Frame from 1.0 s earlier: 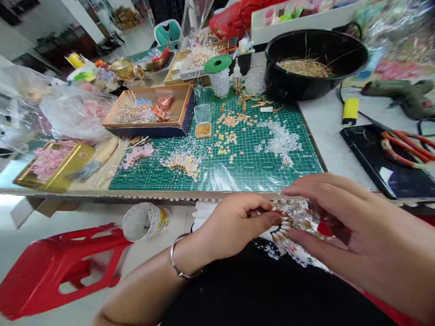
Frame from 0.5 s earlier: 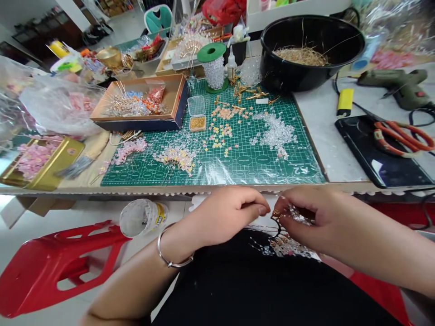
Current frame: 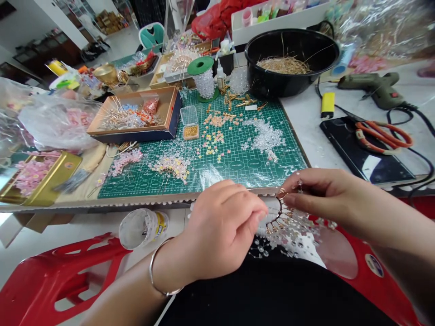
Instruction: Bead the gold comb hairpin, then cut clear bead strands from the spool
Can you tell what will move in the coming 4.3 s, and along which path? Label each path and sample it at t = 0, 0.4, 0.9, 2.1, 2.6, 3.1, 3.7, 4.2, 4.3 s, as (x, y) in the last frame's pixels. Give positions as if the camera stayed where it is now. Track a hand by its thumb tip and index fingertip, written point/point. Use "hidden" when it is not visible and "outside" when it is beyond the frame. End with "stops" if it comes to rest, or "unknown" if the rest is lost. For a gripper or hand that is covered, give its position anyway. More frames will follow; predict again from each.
beaded gold comb hairpin: (287, 220) (289, 217) (274, 172) (259, 151) (272, 161) (277, 159) (277, 157) (281, 134) (279, 132)
left hand: (263, 215)/(269, 220) (262, 205)/(266, 205) (265, 176)/(259, 195) (246, 163)/(237, 184) (256, 173)/(253, 183) (257, 173)/(257, 183) (262, 178)/(272, 166) (256, 174)/(259, 172) (254, 178)/(261, 179)
right hand: (281, 198)/(282, 201) (280, 204)/(282, 212) unknown

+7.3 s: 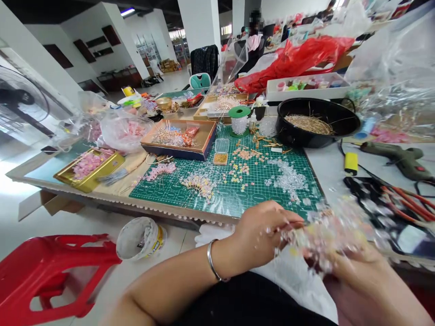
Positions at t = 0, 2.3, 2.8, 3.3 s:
beaded gold comb hairpin: (328, 234) hidden hidden (333, 251)

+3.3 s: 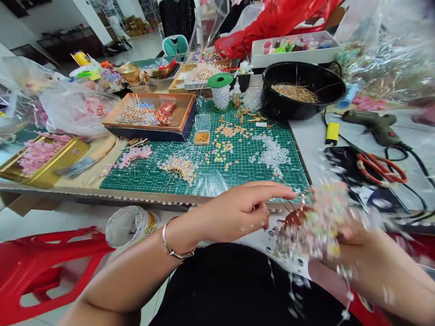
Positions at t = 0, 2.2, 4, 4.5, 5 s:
beaded gold comb hairpin: (314, 223) (307, 197) (285, 18) outside outside
red-handled scissors: (378, 167) (378, 167) outside (356, 101) (348, 94)
left hand: (277, 213)/(300, 202) (287, 198)/(283, 207) (282, 32)/(272, 53) (295, 12)/(285, 30) (292, 13)/(284, 31)
right hand: (322, 210)/(316, 237) (322, 198)/(309, 181) outside (351, 67)/(334, 101) (334, 71)/(338, 95)

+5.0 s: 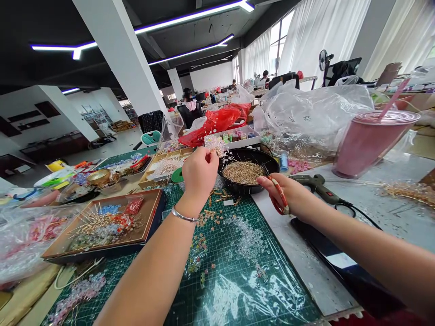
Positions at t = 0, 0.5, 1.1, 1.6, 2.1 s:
red-handled scissors: (277, 190) (274, 223) (265, 200) (268, 188) hidden
left hand: (213, 153)/(212, 161) (212, 151)/(212, 158) (212, 145)/(211, 152) (216, 147)/(215, 154) (220, 149)/(218, 157)
right hand: (257, 182)/(270, 193) (247, 207)/(257, 216) (244, 189)/(252, 200) (251, 174)/(254, 189) unknown

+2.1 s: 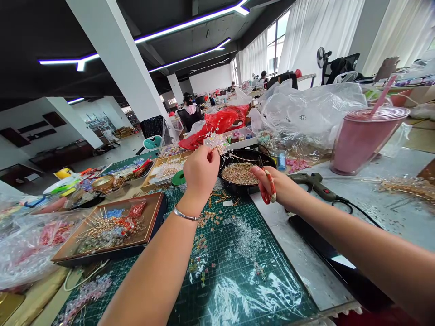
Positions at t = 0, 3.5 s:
beaded gold comb hairpin: (215, 145) outside
left hand: (214, 152)/(213, 159) outside

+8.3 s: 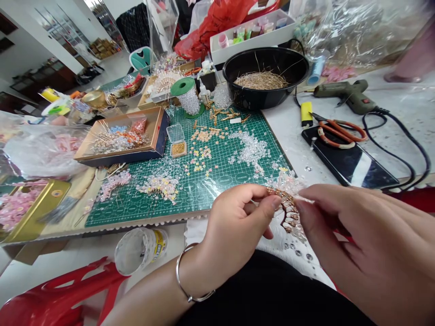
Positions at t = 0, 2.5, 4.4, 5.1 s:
beaded gold comb hairpin: (288, 205) (367, 311) (309, 247) (227, 67)
red-handled scissors: (338, 131) (338, 131) (338, 131) (348, 103)
left hand: (283, 198)/(278, 207) (340, 315)/(333, 304) (265, 202)/(257, 214) (216, 90)/(226, 81)

